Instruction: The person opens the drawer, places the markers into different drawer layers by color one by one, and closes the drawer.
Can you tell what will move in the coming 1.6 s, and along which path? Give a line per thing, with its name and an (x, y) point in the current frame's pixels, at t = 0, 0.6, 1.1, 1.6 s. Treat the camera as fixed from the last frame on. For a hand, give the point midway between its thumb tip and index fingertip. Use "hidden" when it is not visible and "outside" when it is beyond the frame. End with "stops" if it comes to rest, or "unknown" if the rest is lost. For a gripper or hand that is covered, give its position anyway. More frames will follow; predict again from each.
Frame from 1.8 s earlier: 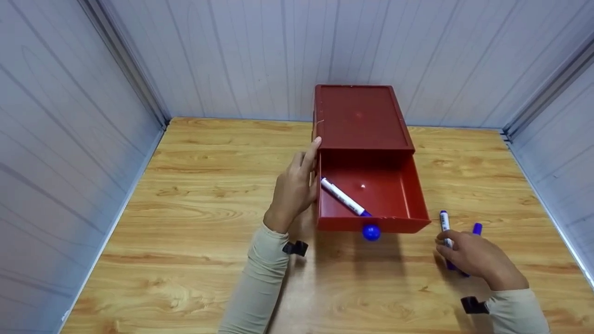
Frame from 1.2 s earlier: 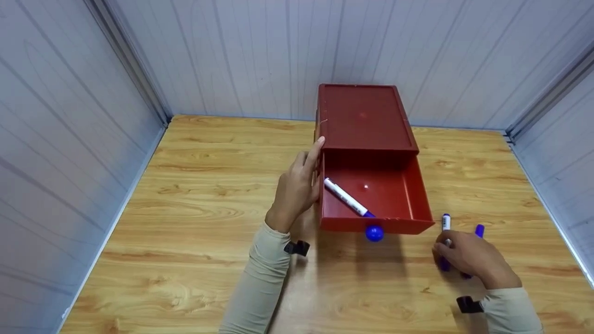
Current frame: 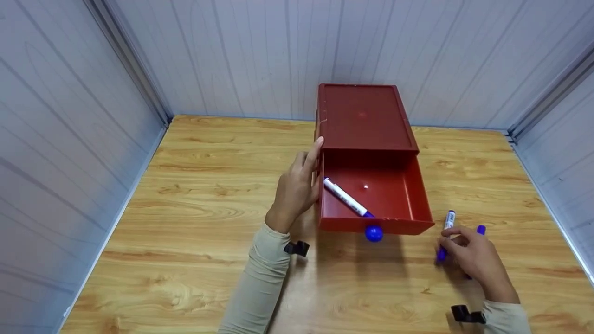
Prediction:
white marker with blue cap: (446, 236) (444, 233) (451, 228) (451, 217)
right hand: (437, 234) (436, 232) (441, 228) (443, 217)

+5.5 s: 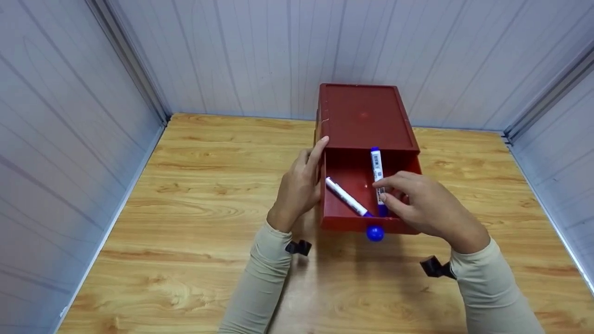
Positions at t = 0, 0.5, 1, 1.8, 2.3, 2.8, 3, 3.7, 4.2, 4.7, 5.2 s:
right hand: (374, 194) (379, 190) (411, 183) (451, 205) (461, 217) (469, 224) (468, 227) (470, 235) (467, 237) (465, 242) (461, 245)

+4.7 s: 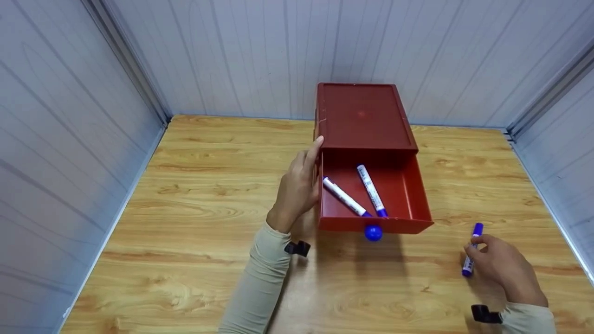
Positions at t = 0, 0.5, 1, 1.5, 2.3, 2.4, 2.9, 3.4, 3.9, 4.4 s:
white marker with blue cap: (472, 250) (471, 249) (471, 249) (471, 249) (477, 245) (477, 241) (478, 229) (479, 225) (482, 213) (482, 200)
right hand: (466, 241) (463, 245) (459, 247) (461, 246) (474, 230) (475, 227) (482, 214) (485, 205) (494, 194) (494, 175)

